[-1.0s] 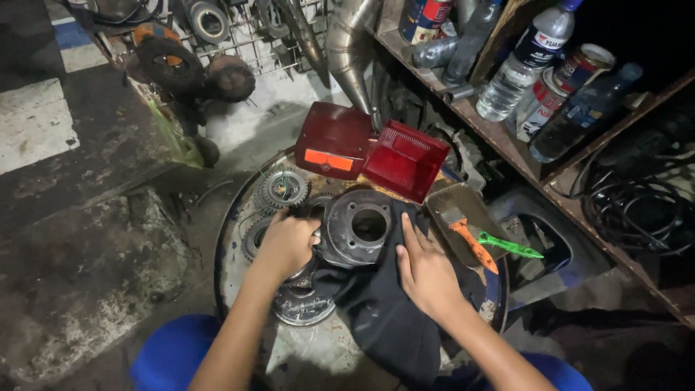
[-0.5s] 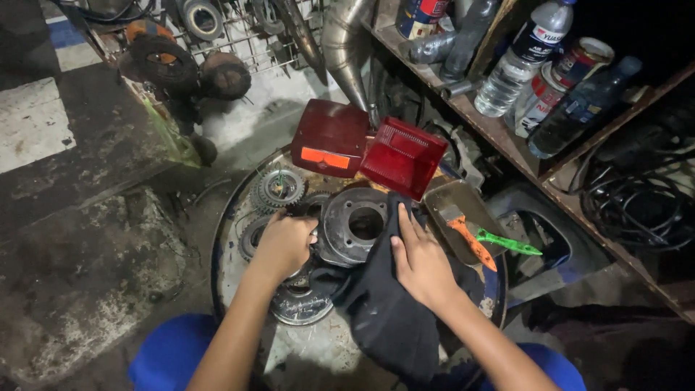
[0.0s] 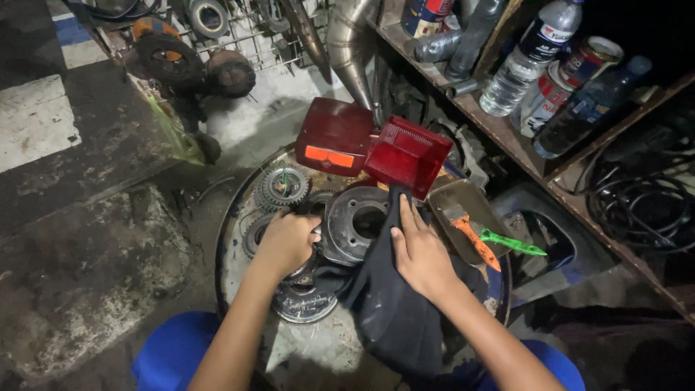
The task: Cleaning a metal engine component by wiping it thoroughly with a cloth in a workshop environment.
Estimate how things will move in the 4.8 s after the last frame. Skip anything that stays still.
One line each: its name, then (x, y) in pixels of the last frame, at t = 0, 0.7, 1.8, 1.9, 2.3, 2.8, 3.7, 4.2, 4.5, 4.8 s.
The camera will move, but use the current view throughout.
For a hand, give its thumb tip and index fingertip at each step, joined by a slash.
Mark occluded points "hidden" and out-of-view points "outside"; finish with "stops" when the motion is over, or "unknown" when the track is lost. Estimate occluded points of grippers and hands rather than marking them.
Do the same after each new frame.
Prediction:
right hand: (397, 231)/(402, 195) (393, 238)/(402, 198) (391, 243)/(390, 211) (390, 232)/(389, 202) (388, 219)/(386, 190) (393, 246)/(393, 216) (371, 247)/(383, 211) (371, 250)/(389, 214) (369, 246)/(382, 208) (370, 248)/(378, 212)

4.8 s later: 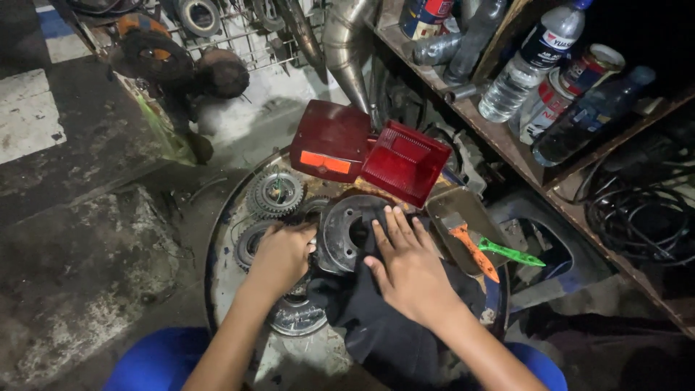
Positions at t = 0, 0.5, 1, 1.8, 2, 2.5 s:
left hand: (305, 250)/(316, 233) (301, 247)/(314, 231) (305, 250)/(308, 254) (305, 246)/(307, 246) (304, 245)/(314, 229) (310, 247)/(308, 245)
right hand: (367, 260)/(376, 222) (370, 255)/(392, 213) (376, 262)/(397, 217) (368, 263)/(374, 219) (367, 268)/(379, 228) (361, 257)/(372, 217)

